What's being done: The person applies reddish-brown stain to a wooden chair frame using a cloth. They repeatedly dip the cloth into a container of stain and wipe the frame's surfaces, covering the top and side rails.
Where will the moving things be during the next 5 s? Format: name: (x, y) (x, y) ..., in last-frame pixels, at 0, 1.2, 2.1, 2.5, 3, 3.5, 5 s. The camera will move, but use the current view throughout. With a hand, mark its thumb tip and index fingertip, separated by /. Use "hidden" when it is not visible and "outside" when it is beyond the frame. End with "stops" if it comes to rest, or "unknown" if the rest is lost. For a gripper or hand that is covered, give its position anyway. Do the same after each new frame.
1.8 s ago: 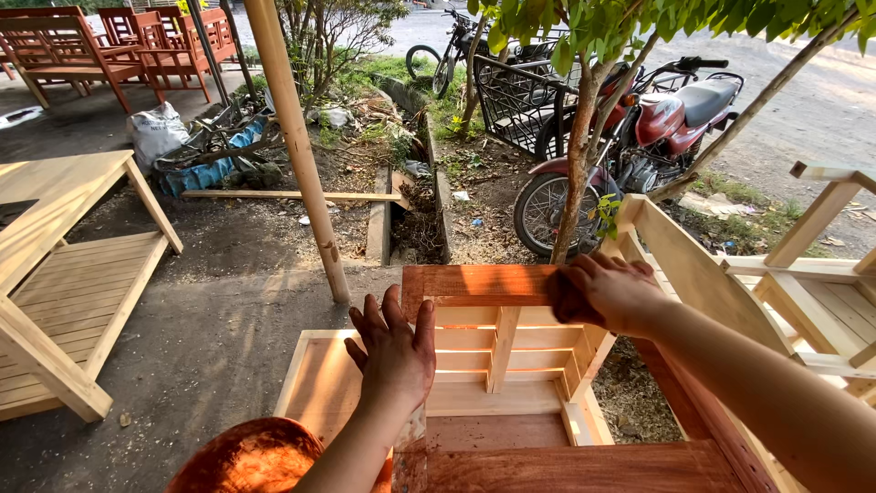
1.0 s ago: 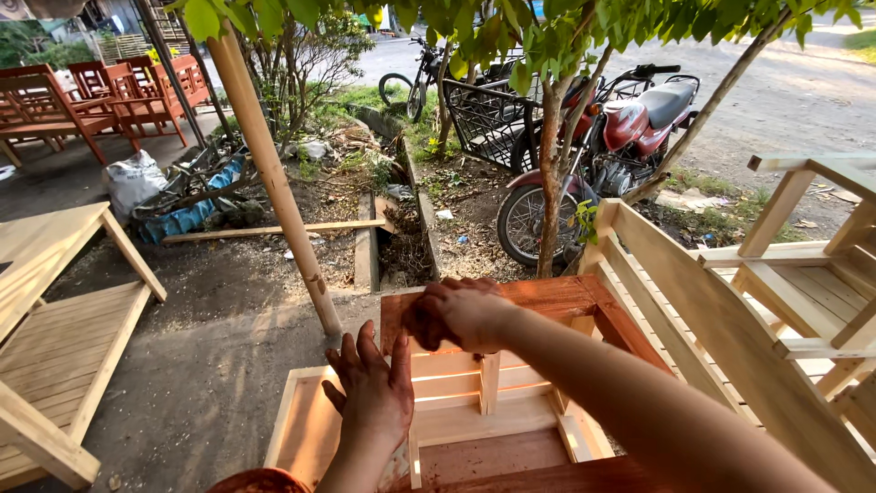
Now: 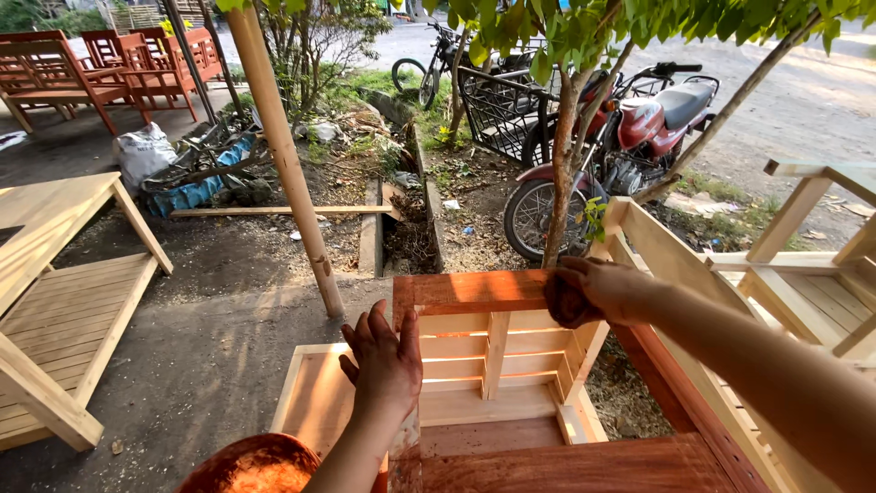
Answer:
stain-soaked reddish-brown cloth: (567, 297) (493, 291) (490, 299) (451, 241) (438, 281) (582, 262) (479, 338)
left hand: (413, 318)/(381, 304) (415, 314)/(386, 304) (417, 315)/(388, 306) (412, 313)/(383, 303) (406, 318)/(381, 309) (388, 312)/(369, 306) (376, 313)/(371, 300)
right hand: (566, 308)/(559, 268) (422, 316)/(426, 296) (430, 327)/(422, 297) (449, 194)/(471, 170) (437, 307)/(436, 292) (585, 282)/(590, 252) (475, 302)/(464, 314)

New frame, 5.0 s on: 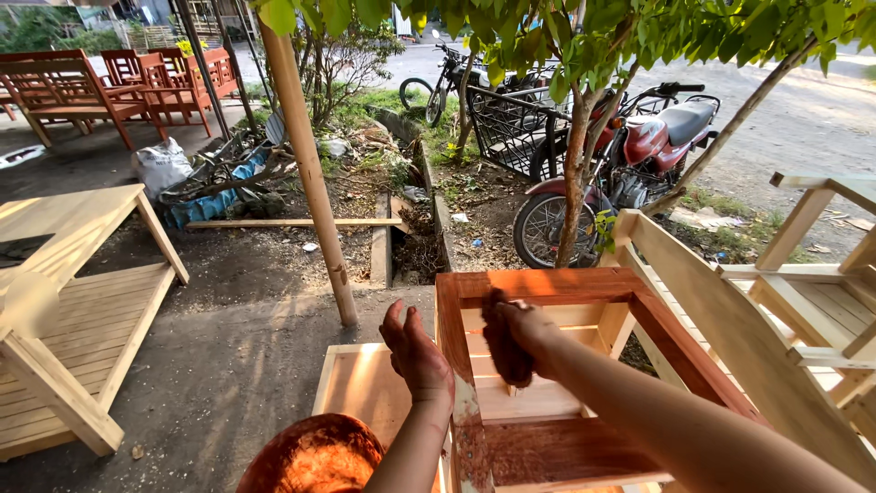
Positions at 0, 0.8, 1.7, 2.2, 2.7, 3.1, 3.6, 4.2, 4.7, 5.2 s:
stain-soaked reddish-brown cloth: (505, 340) (495, 391) (479, 375) (475, 386) (473, 413) (479, 395) (499, 367) (469, 386) (493, 410) (639, 448)
left hand: (412, 312)/(405, 301) (420, 304)/(408, 296) (424, 309)/(423, 298) (425, 305)/(422, 293) (427, 304)/(422, 297) (427, 301)/(423, 296) (425, 311)/(425, 303) (411, 307)/(413, 299) (423, 305)/(418, 300) (450, 311)/(432, 308)
right hand: (501, 305)/(490, 317) (479, 383)/(477, 382) (453, 322)/(432, 336) (451, 358)/(436, 359) (483, 433)/(481, 420) (465, 419)/(460, 428) (510, 324)/(499, 332) (467, 392)/(457, 392) (536, 432)/(485, 419) (697, 408)/(640, 406)

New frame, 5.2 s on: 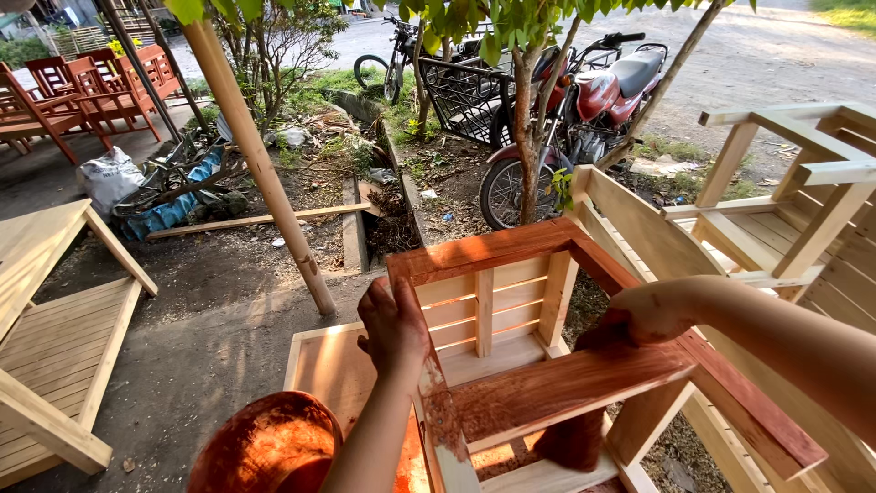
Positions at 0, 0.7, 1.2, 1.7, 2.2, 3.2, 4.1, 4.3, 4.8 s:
stain-soaked reddish-brown cloth: (589, 383) (525, 339) (431, 374) (408, 286) (454, 274) (477, 269) (453, 355) (473, 353) (592, 321)
left hand: (399, 282)/(385, 282) (365, 312)/(395, 323) (341, 289)/(388, 305) (339, 306)/(398, 305) (427, 307)/(386, 274) (462, 278)/(472, 237) (430, 322)/(403, 302) (413, 329)/(383, 309) (389, 319)/(367, 305)
right hand: (635, 340)/(588, 346) (528, 298)/(517, 309) (400, 454)/(399, 380) (380, 309)/(396, 285) (443, 216)/(440, 209) (514, 238)/(474, 242) (434, 350)/(435, 327) (456, 355)/(464, 344) (575, 325)/(587, 323)

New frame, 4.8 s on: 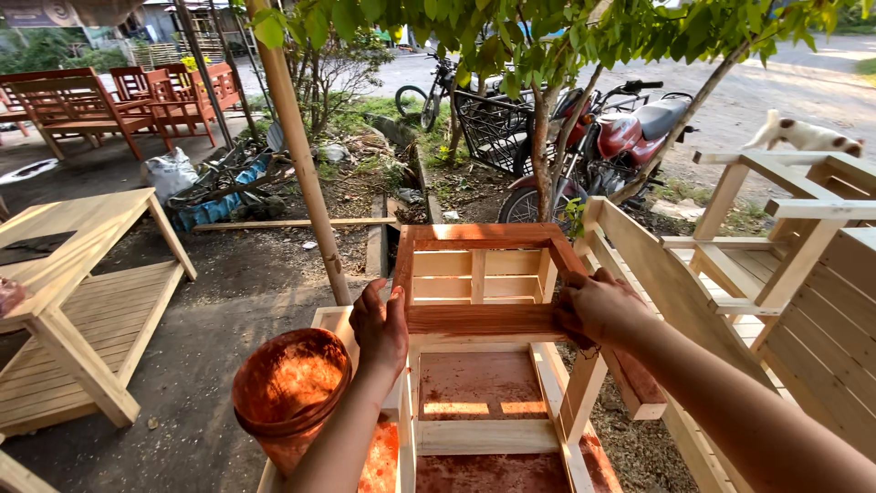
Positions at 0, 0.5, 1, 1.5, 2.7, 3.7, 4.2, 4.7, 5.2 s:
stain-soaked reddish-brown cloth: (572, 315) (487, 265) (466, 315) (475, 324) (499, 268) (503, 321) (639, 321) (643, 370) (605, 319)
left hand: (400, 292)/(383, 283) (397, 290)/(387, 282) (395, 298)/(384, 288) (391, 305)/(378, 297) (395, 296)/(387, 293) (394, 301)/(382, 296) (398, 296)/(385, 292) (408, 297)/(400, 295) (406, 310)/(394, 301)
right hand: (556, 316)/(569, 317) (471, 288)/(472, 260) (408, 335)/(398, 318) (444, 341)/(440, 329) (507, 227)/(500, 211) (488, 326)/(499, 315) (622, 311)/(634, 303) (619, 365)/(614, 351) (588, 316)/(593, 308)

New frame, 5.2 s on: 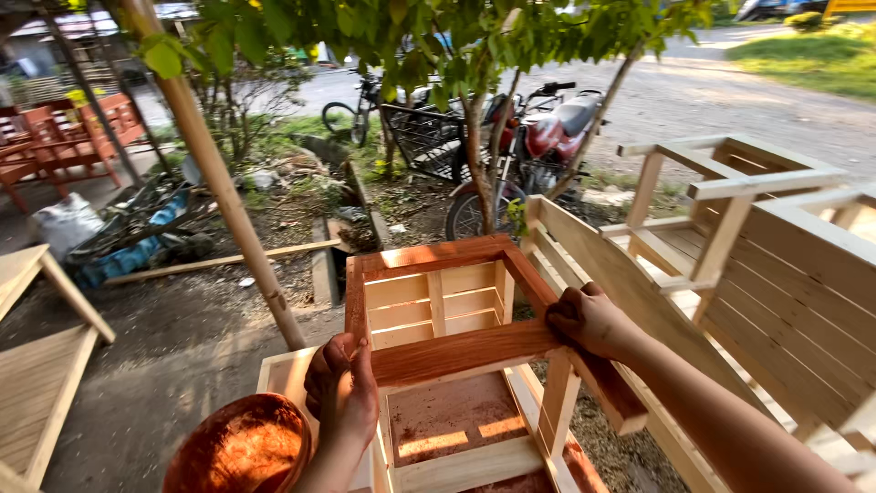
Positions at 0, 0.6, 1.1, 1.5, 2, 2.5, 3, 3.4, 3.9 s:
stain-soaked reddish-brown cloth: (565, 319) (497, 257) (490, 247) (511, 261) (556, 313) (630, 387) (647, 325) (487, 248) (378, 281)
left hand: (364, 348)/(349, 339) (348, 366)/(316, 344) (348, 372)/(306, 355) (358, 348)/(320, 333) (361, 322)/(329, 308) (363, 314)/(336, 303) (368, 324)/(348, 313) (333, 293)/(327, 284) (324, 303)/(337, 318)
right hand: (550, 319)/(552, 310) (489, 259)/(497, 250) (480, 244)/(480, 241) (500, 267)/(502, 260) (549, 314)/(547, 304) (604, 386)/(590, 364) (624, 318)/(610, 301) (480, 274)/(467, 259) (382, 306)/(366, 290)

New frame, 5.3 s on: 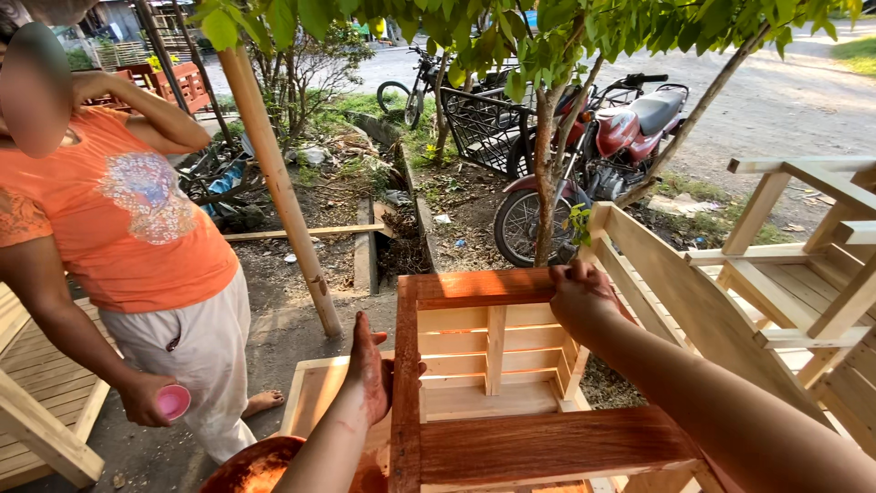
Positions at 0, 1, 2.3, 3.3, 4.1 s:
stain-soaked reddish-brown cloth: (578, 278) (425, 283) (391, 357) outside (496, 433)
left hand: (358, 314)/(384, 334) (320, 309)/(348, 323) (299, 336)/(329, 337) (353, 409)/(393, 409) (364, 408)/(414, 410)
right hand: (579, 313)/(571, 302) (413, 284)/(423, 269) (382, 367)/(396, 353) outside/(420, 475) (484, 360)/(474, 340)

